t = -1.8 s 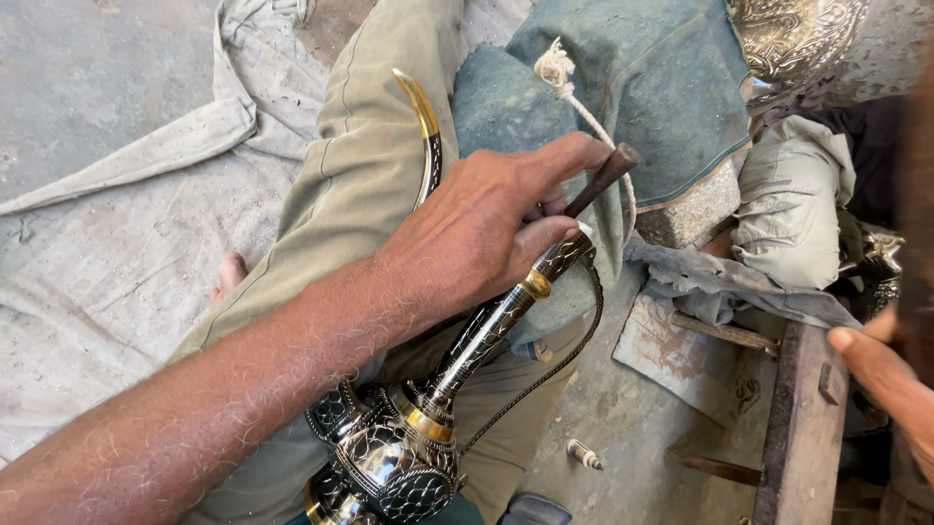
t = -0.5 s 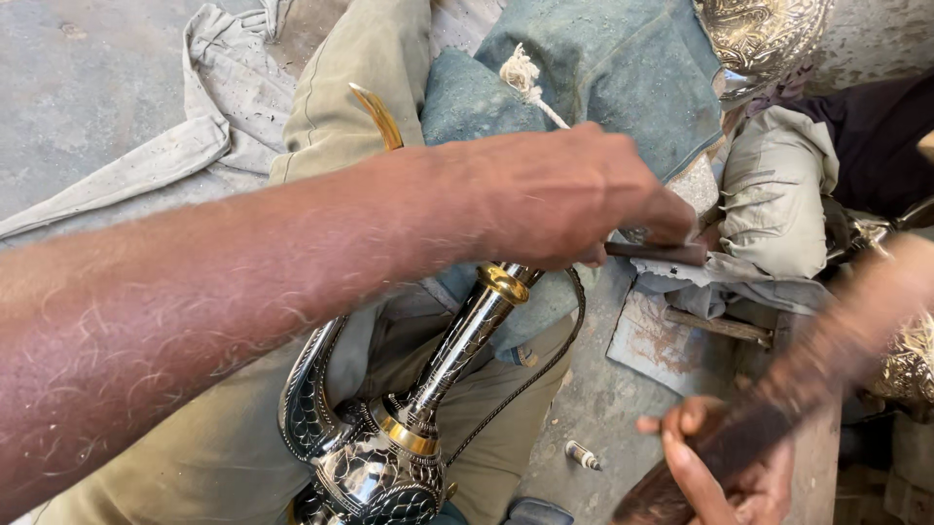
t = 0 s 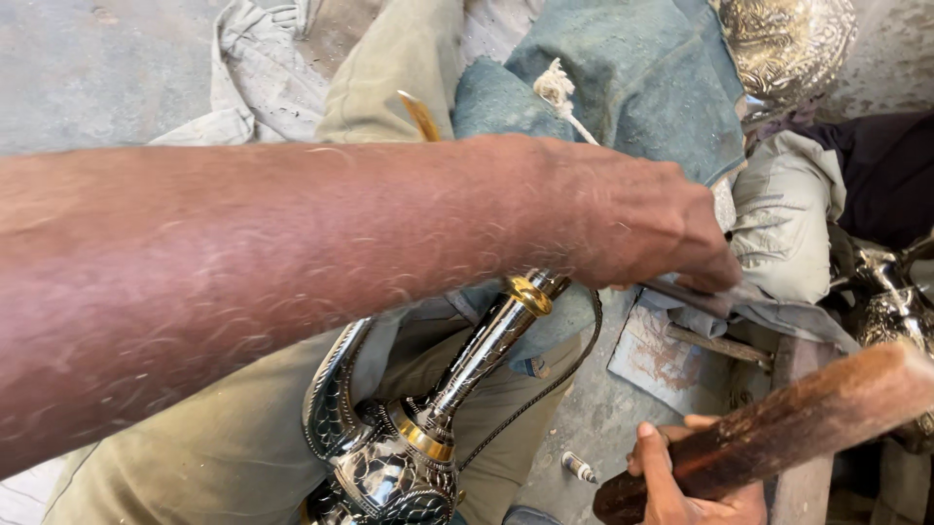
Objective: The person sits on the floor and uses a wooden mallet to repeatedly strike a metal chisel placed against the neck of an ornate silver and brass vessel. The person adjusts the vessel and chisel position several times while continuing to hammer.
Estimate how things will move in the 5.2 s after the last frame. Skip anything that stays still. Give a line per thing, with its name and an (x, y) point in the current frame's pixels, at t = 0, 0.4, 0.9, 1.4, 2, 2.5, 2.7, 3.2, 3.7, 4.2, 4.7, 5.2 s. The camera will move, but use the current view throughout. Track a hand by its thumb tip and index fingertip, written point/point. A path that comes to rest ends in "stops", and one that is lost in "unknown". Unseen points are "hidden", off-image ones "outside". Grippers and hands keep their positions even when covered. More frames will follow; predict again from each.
dark metal chisel: (682, 295) (672, 327) (670, 278) (648, 209) (643, 184) (673, 261) (669, 287) (660, 309) (657, 284) (641, 244) (625, 196) (594, 175)
wooden mallet stick: (773, 433) (747, 446) (797, 486) (919, 359) outside (840, 405) (804, 407) (786, 447) (749, 390) (899, 463) outside (905, 110)
left hand: (677, 271)/(723, 287) (664, 295)/(686, 318) (663, 254)/(704, 272) (616, 230)/(675, 174) (622, 230)/(648, 166) (630, 273)/(705, 237) (642, 251)/(721, 265) (651, 264)/(697, 298) (634, 256)/(715, 273) (601, 263)/(677, 217) (593, 231)/(634, 163) (581, 222)/(585, 158)
right hand: (637, 439)/(670, 427) (632, 423)/(657, 426) (694, 433)/(719, 430) (825, 347)/(875, 335) (855, 277)/(859, 287) (704, 424)/(742, 409) (678, 438)/(713, 426) (657, 451)/(702, 430) (694, 446)/(748, 408) (800, 391)/(853, 380) (834, 371)/(872, 350) (753, 255)/(791, 238)

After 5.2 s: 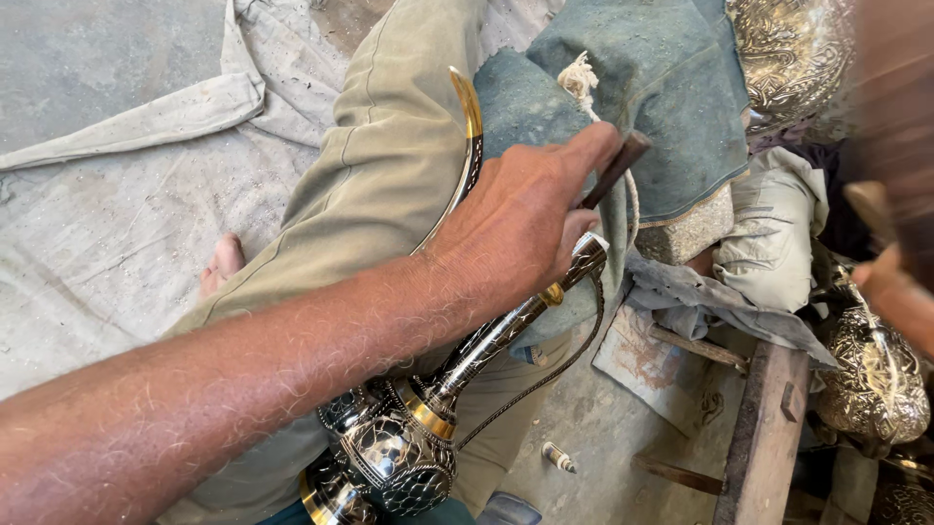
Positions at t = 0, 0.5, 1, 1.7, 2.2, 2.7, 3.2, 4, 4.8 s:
dark metal chisel: (610, 174) (607, 177) (658, 238) (657, 266) (645, 288) (634, 313) (654, 249) (651, 258) (656, 182)
wooden mallet stick: (897, 139) (925, 356) (859, 464) (780, 375) (877, 497) (839, 496) (870, 467) (893, 459) (863, 411)
left hand: (592, 219)/(603, 156) (591, 221)/(597, 161) (621, 262)/(678, 210) (604, 284)/(687, 246) (623, 289)/(686, 289) (627, 293)/(680, 315) (615, 266)/(684, 219) (610, 279)/(686, 241) (637, 210)/(683, 140)
right hand: (745, 264)/(781, 250) (766, 248)/(797, 246) (803, 392)/(833, 410) (768, 429)/(779, 404) (744, 439)/(778, 419) (734, 441)/(765, 410) (768, 455)/(817, 404) (773, 433)/(791, 396) (766, 439)/(796, 417)

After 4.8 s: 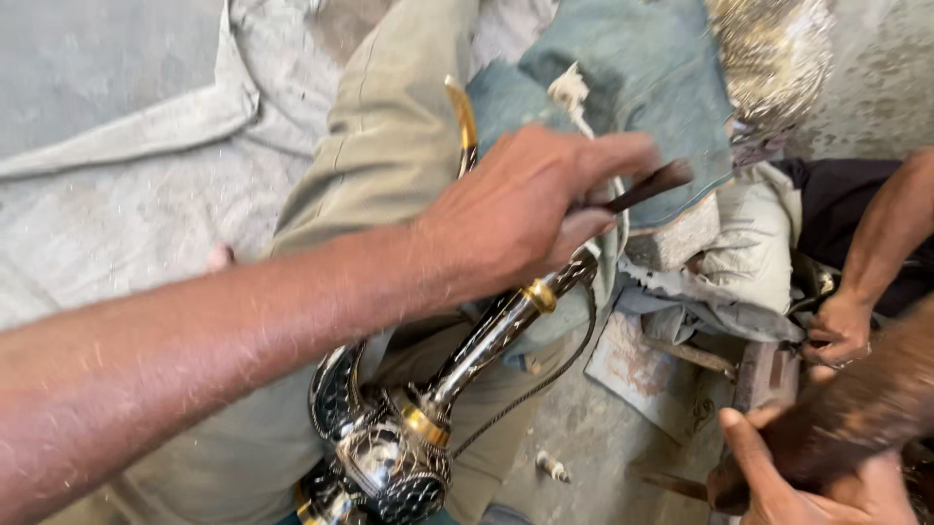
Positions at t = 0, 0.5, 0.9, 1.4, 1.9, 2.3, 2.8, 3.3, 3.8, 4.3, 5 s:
dark metal chisel: (639, 193) (591, 164) (595, 170) (634, 177) (662, 253) (656, 257) (632, 193) (606, 177) (593, 178) (654, 172) (659, 275)
wooden mallet stick: (846, 416) (909, 217) (926, 88) outside (810, 362) (891, 385) (868, 396) (866, 108) (883, 96) (864, 213) (814, 448)
left hand: (622, 219)/(664, 151) (591, 204)/(583, 149) (594, 215)/(583, 162) (625, 225)/(644, 158) (614, 268)/(699, 238) (614, 274)/(693, 254) (610, 225)/(647, 165) (593, 221)/(595, 158) (589, 223)/(581, 160) (636, 212)/(658, 152) (609, 287)/(695, 247)
right hand: (754, 445)/(782, 423) (783, 360)/(808, 365) (806, 272)/(827, 266) (802, 362)/(823, 354) (742, 429)/(769, 411) (782, 414)/(819, 400) (794, 367)/(831, 332) (793, 274)/(812, 241) (800, 245)/(814, 217) (788, 288)/(803, 263) (707, 453)/(744, 445)

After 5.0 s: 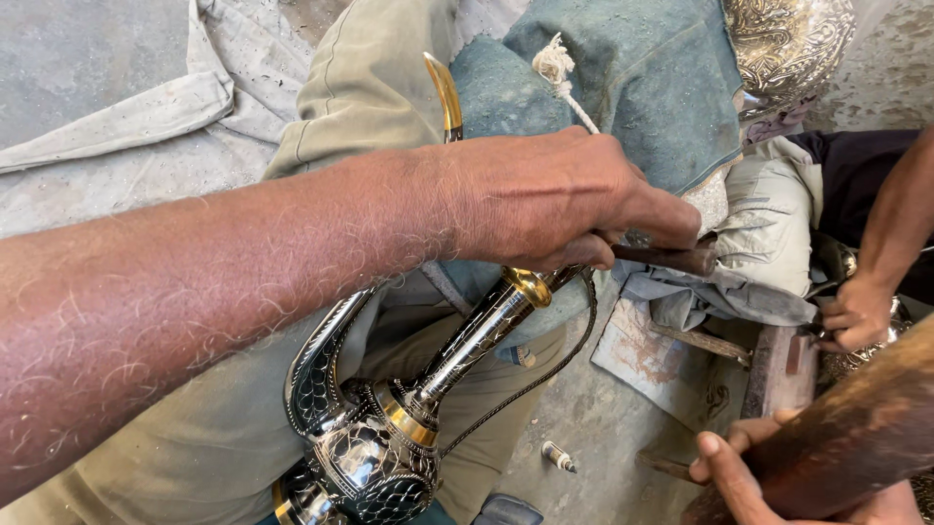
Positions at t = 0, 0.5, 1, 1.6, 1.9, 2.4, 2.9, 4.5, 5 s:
dark metal chisel: (657, 257) (650, 261) (690, 139) (426, 333) (365, 321) (303, 316) (328, 362) hidden (474, 218)
wooden mallet stick: (832, 437) (835, 398) (703, 436) (492, 390) (483, 381) (482, 384) (485, 384) hidden (530, 403)
ornate silver and brass ewer: (417, 405) (417, 405) (417, 405) (389, 384) (333, 404) (279, 383) (289, 427) (329, 422) (329, 422)
left hand: (603, 271)/(695, 225) (602, 281)/(684, 248) (612, 226)/(648, 149) (454, 354)/(427, 302) (404, 350)/(357, 357) (341, 337)/(312, 362) (374, 387)/(354, 317) (273, 183)/(247, 129) (469, 267)/(473, 229)
right hand: (716, 444)/(755, 434) (737, 451)/(769, 441) (602, 430)/(626, 425) (468, 377)/(475, 374) (461, 373)/(472, 360) (454, 373)/(468, 362) (456, 372)/(468, 367) unknown

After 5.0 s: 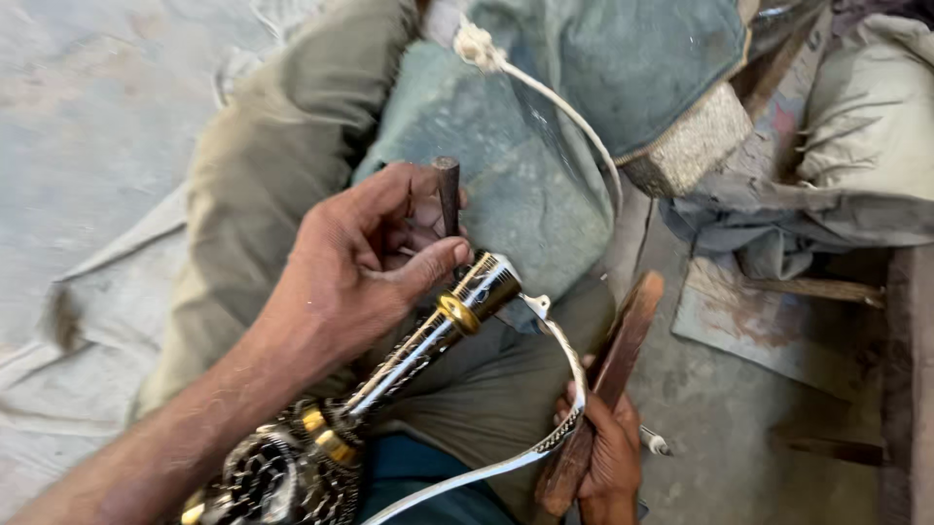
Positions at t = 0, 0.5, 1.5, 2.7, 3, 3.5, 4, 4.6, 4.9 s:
dark metal chisel: (450, 207) (500, 218) (543, 241) (497, 202) (485, 206) (510, 210) (541, 230) (522, 234) (494, 232)
wooden mallet stick: (603, 391) (778, 302) (694, 254) (739, 366) (770, 302) (666, 162) (767, 208) (675, 239) (651, 189)
left hand: (455, 257)/(452, 219) (513, 257)/(495, 217) (534, 276)/(548, 218) (500, 246)/(502, 183) (498, 245)/(487, 196) (513, 258)/(509, 197) (525, 268)/(545, 207) (513, 274)/(519, 214) (503, 273)/(486, 224)
right hand: (582, 394)/(590, 367) (683, 374)/(715, 319) (725, 329)/(735, 288) (685, 391)/(711, 340) (696, 336)/(711, 314) (699, 238)/(713, 215) (734, 335)/(750, 335) (722, 304)/(737, 284) (722, 282)/(737, 258)

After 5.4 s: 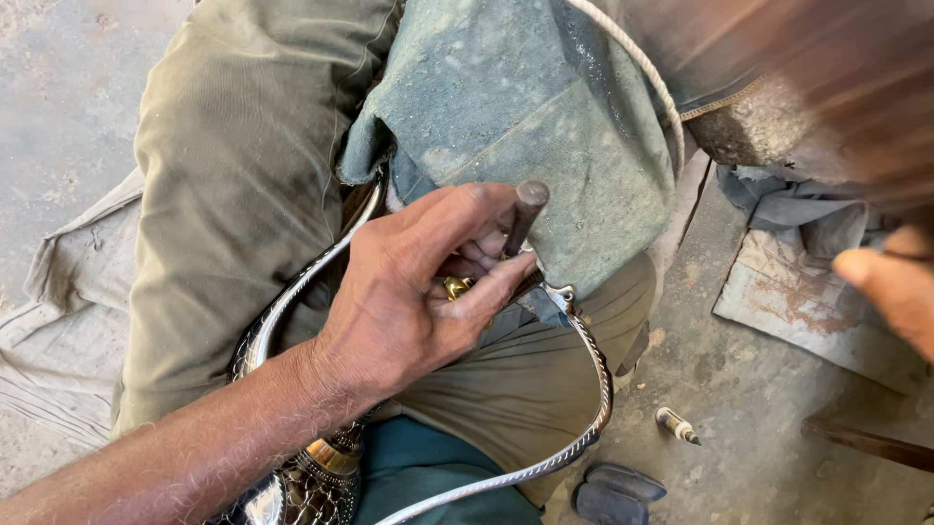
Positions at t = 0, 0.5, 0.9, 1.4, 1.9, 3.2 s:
dark metal chisel: (521, 225) (586, 239) (597, 252) (618, 320) (593, 349) (586, 266)
wooden mallet stick: (861, 95) (847, 437) (835, 360) (695, 407) (628, 420) (722, 285)
left hand: (523, 270)/(522, 201) (567, 282)/(601, 204) (569, 278)/(620, 218) (613, 284)/(611, 290) (585, 287)/(634, 333) (540, 288)/(614, 230)
right hand: (812, 285)/(835, 253) (811, 363)/(842, 318) (726, 374)/(750, 337) (600, 441)/(624, 429) (576, 447)/(606, 442) (719, 382)/(736, 343)

